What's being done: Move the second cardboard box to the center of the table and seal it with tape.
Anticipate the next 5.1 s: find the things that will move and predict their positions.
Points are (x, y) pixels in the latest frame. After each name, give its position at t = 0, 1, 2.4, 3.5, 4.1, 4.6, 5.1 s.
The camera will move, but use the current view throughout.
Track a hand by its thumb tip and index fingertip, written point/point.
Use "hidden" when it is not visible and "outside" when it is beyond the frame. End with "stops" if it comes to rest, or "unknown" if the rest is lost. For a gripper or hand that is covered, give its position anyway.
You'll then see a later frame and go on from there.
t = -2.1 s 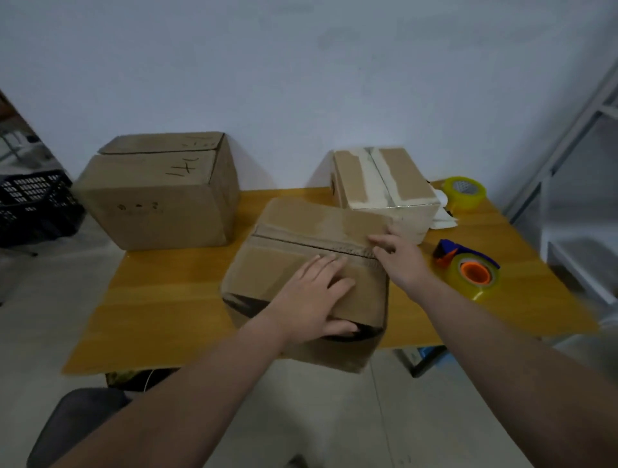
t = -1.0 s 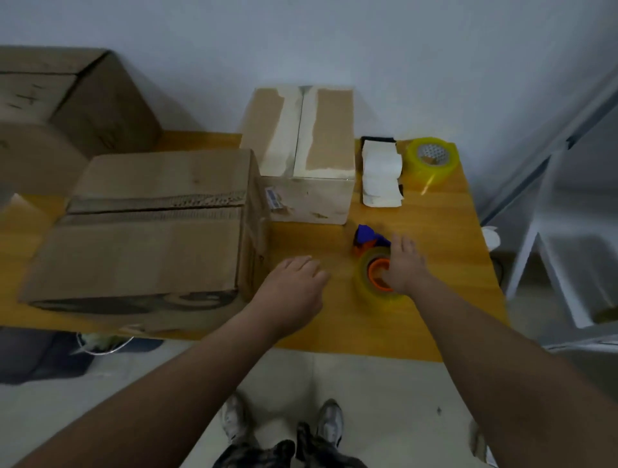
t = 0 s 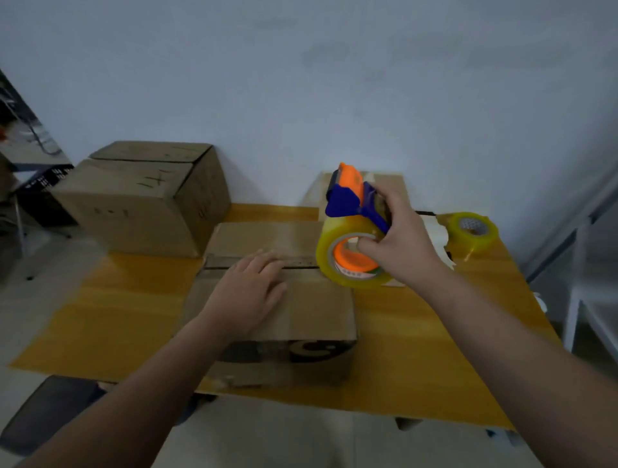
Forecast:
brown cardboard box with black print: (272, 299) (313, 321) (320, 328) (320, 328) (320, 328) (331, 329) (328, 325)
blue and orange tape dispenser: (352, 232) (281, 251) (306, 279) (306, 279) (307, 278) (318, 275) (307, 265)
left hand: (287, 280)/(287, 256) (249, 239)/(268, 250) (228, 265)/(215, 284) (237, 285)/(211, 276) (238, 268)/(251, 264) (282, 310)/(284, 248) (266, 306)/(281, 252)
right hand: (351, 239)/(365, 183) (308, 263)/(305, 194) (294, 277)/(278, 234) (290, 281)/(278, 249) (291, 280)/(277, 242) (305, 283)/(286, 229) (299, 264)/(282, 224)

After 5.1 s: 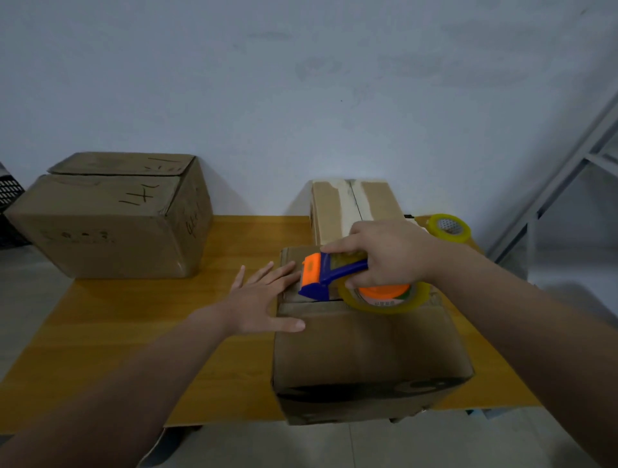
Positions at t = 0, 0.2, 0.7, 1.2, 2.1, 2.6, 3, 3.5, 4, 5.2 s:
brown cardboard box with black print: (365, 336) (373, 335) (377, 337) (388, 335) (255, 325) (262, 329) (262, 325) (266, 324) (266, 324) (266, 319)
blue and orange tape dispenser: (365, 282) (368, 286) (405, 282) (477, 281) (353, 293) (414, 291) (429, 298) (413, 317) (426, 341) (378, 344)
left hand: (305, 325)/(303, 267) (318, 321)/(309, 268) (347, 325)/(321, 263) (393, 313)/(351, 262) (327, 313)/(290, 259) (349, 317)/(306, 257) (342, 304)/(327, 259) (349, 299)/(338, 260) (348, 295)/(335, 260) (352, 301)/(338, 263)
right hand: (339, 280)/(315, 240) (337, 285)/(311, 257) (382, 294)/(352, 255) (457, 288)/(430, 260) (328, 296)/(313, 262) (393, 292)/(377, 255) (425, 310)/(401, 267) (391, 314)/(375, 297) (402, 332)/(409, 328) (359, 287)/(370, 273)

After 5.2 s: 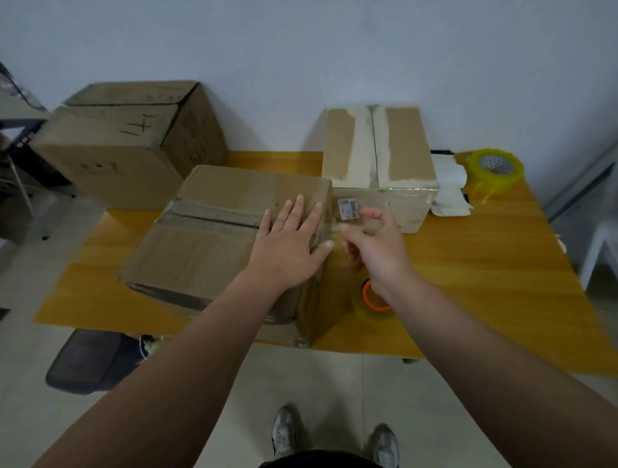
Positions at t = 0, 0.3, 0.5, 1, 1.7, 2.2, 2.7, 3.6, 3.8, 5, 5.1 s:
brown cardboard box with black print: (235, 251) (238, 255) (235, 256) (236, 254) (249, 259) (238, 263) (220, 264) (231, 208) (230, 205) (226, 219) (226, 219)
blue and orange tape dispenser: (379, 292) (379, 292) (379, 292) (379, 292) (379, 292) (379, 292) (379, 292) (375, 284) (381, 287) (329, 228) (312, 224)
left hand: (331, 239)/(321, 197) (320, 252)/(306, 199) (317, 251)/(302, 201) (275, 229)/(290, 200) (200, 213)/(185, 184) (230, 223)/(226, 191) (254, 246)/(231, 201) (258, 239)/(266, 203) (286, 264)/(294, 237) (224, 169)/(272, 222) (231, 182)/(249, 217)
right hand: (341, 225)/(358, 210) (348, 226)/(369, 214) (333, 237)/(351, 231) (297, 196)/(329, 187) (279, 192)/(279, 155) (236, 208)/(265, 174) (261, 200)/(272, 178) (357, 248)/(355, 266) (392, 271)/(385, 274) (318, 242)/(314, 177) (296, 239)/(289, 169)

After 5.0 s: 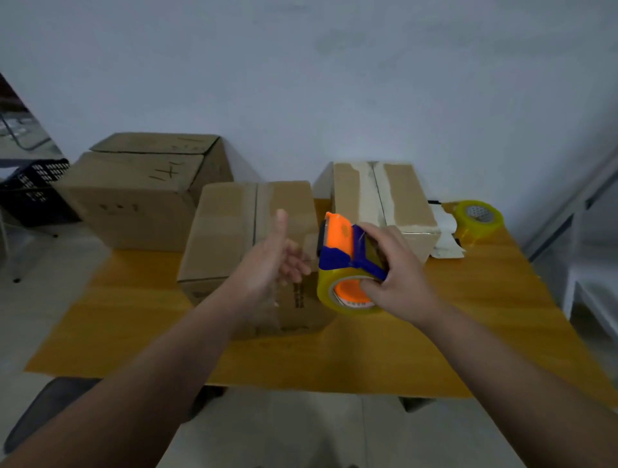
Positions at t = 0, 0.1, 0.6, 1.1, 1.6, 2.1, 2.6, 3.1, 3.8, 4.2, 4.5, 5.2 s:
blue and orange tape dispenser: (351, 267) (328, 263) (279, 285) (236, 274) (235, 268) (238, 268) (239, 271) (241, 271) (241, 267) (242, 262) (244, 260) (255, 249)
left hand: (285, 214)/(312, 261) (287, 224)/(296, 256) (157, 257)/(152, 275) (152, 266)/(138, 285) (153, 269)/(143, 288) (181, 278)/(178, 288) (187, 289)/(187, 307) (175, 286)/(171, 295) (186, 300)/(183, 253) (209, 294)/(214, 242) (201, 280)/(210, 257) (206, 267)/(219, 235)
right hand: (358, 278)/(355, 222) (339, 275)/(336, 214) (276, 290)/(257, 237) (235, 278)/(211, 241) (237, 267)/(210, 242) (239, 269)/(211, 246) (240, 273)/(216, 248) (239, 274)/(218, 249) (236, 270)/(214, 246) (237, 268)/(218, 247) (236, 267)/(218, 243) (255, 257)/(227, 229)

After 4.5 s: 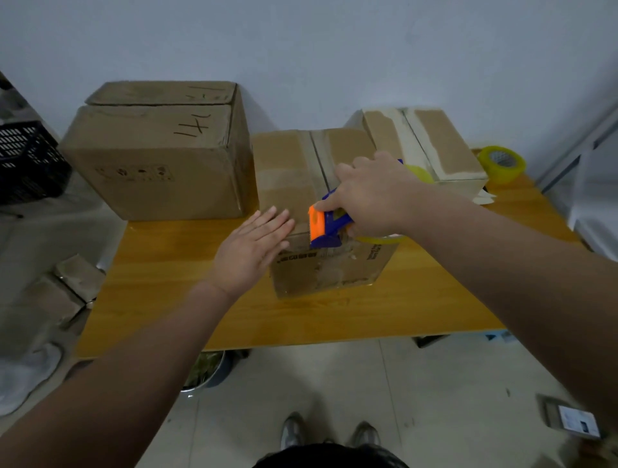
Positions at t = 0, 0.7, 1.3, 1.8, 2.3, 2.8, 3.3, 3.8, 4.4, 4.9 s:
brown cardboard box with black print: (325, 210) (329, 205) (334, 201) (335, 198) (335, 198) (346, 199) stops
blue and orange tape dispenser: (365, 213) (383, 199) (450, 197) (450, 193) (470, 188) (531, 191) (537, 187) (531, 185) (484, 214) (485, 242)
left hand: (286, 243)/(289, 218) (279, 229)/(296, 193) (280, 228)/(297, 191) (367, 231)/(371, 184) (374, 226)/(376, 186) (415, 223)/(392, 181) (417, 203)/(401, 174) (420, 206)/(403, 173) (418, 207)/(406, 174) (429, 207)/(403, 175)
right hand: (336, 224)/(308, 200) (360, 211)/(321, 183) (417, 200)/(382, 187) (418, 196)/(388, 193) (435, 210)/(399, 175) (483, 204)/(456, 170) (495, 205)/(470, 167) (485, 204)/(455, 180) (451, 211)/(449, 202) (459, 232)/(455, 206)

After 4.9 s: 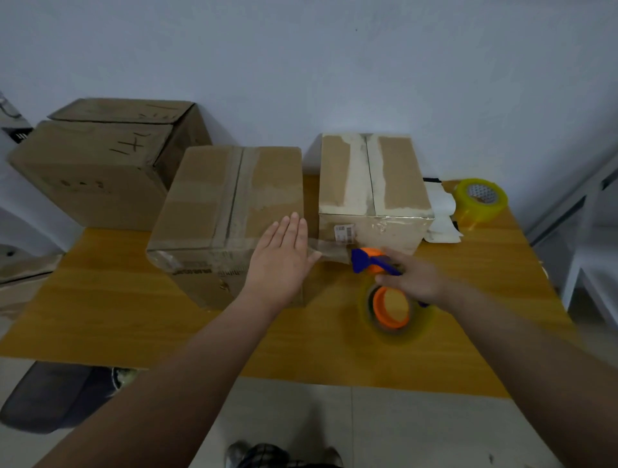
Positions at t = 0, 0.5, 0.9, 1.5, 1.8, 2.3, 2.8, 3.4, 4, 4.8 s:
brown cardboard box with black print: (232, 228) (236, 223) (234, 223) (230, 223) (227, 224) (227, 224) (226, 224) (225, 225) (223, 231) (216, 230)
blue and orange tape dispenser: (391, 292) (365, 314) (371, 314) stops
left hand: (322, 248)/(303, 210) (328, 253)/(301, 212) (331, 257)/(303, 209) (293, 263)/(287, 212) (293, 263)/(285, 211) (291, 268)/(288, 213) (288, 268)/(287, 212) (287, 273)/(285, 213) (187, 276)/(180, 232) (168, 237)/(191, 219)
right hand: (372, 277)/(383, 246) (361, 294)/(365, 303) (329, 234)/(337, 226) (311, 260)/(314, 254) (311, 257)/(311, 244) (295, 269)/(298, 252) (294, 256)/(295, 240) (288, 249)/(288, 216) (278, 290)/(274, 234) (179, 238)/(197, 211)

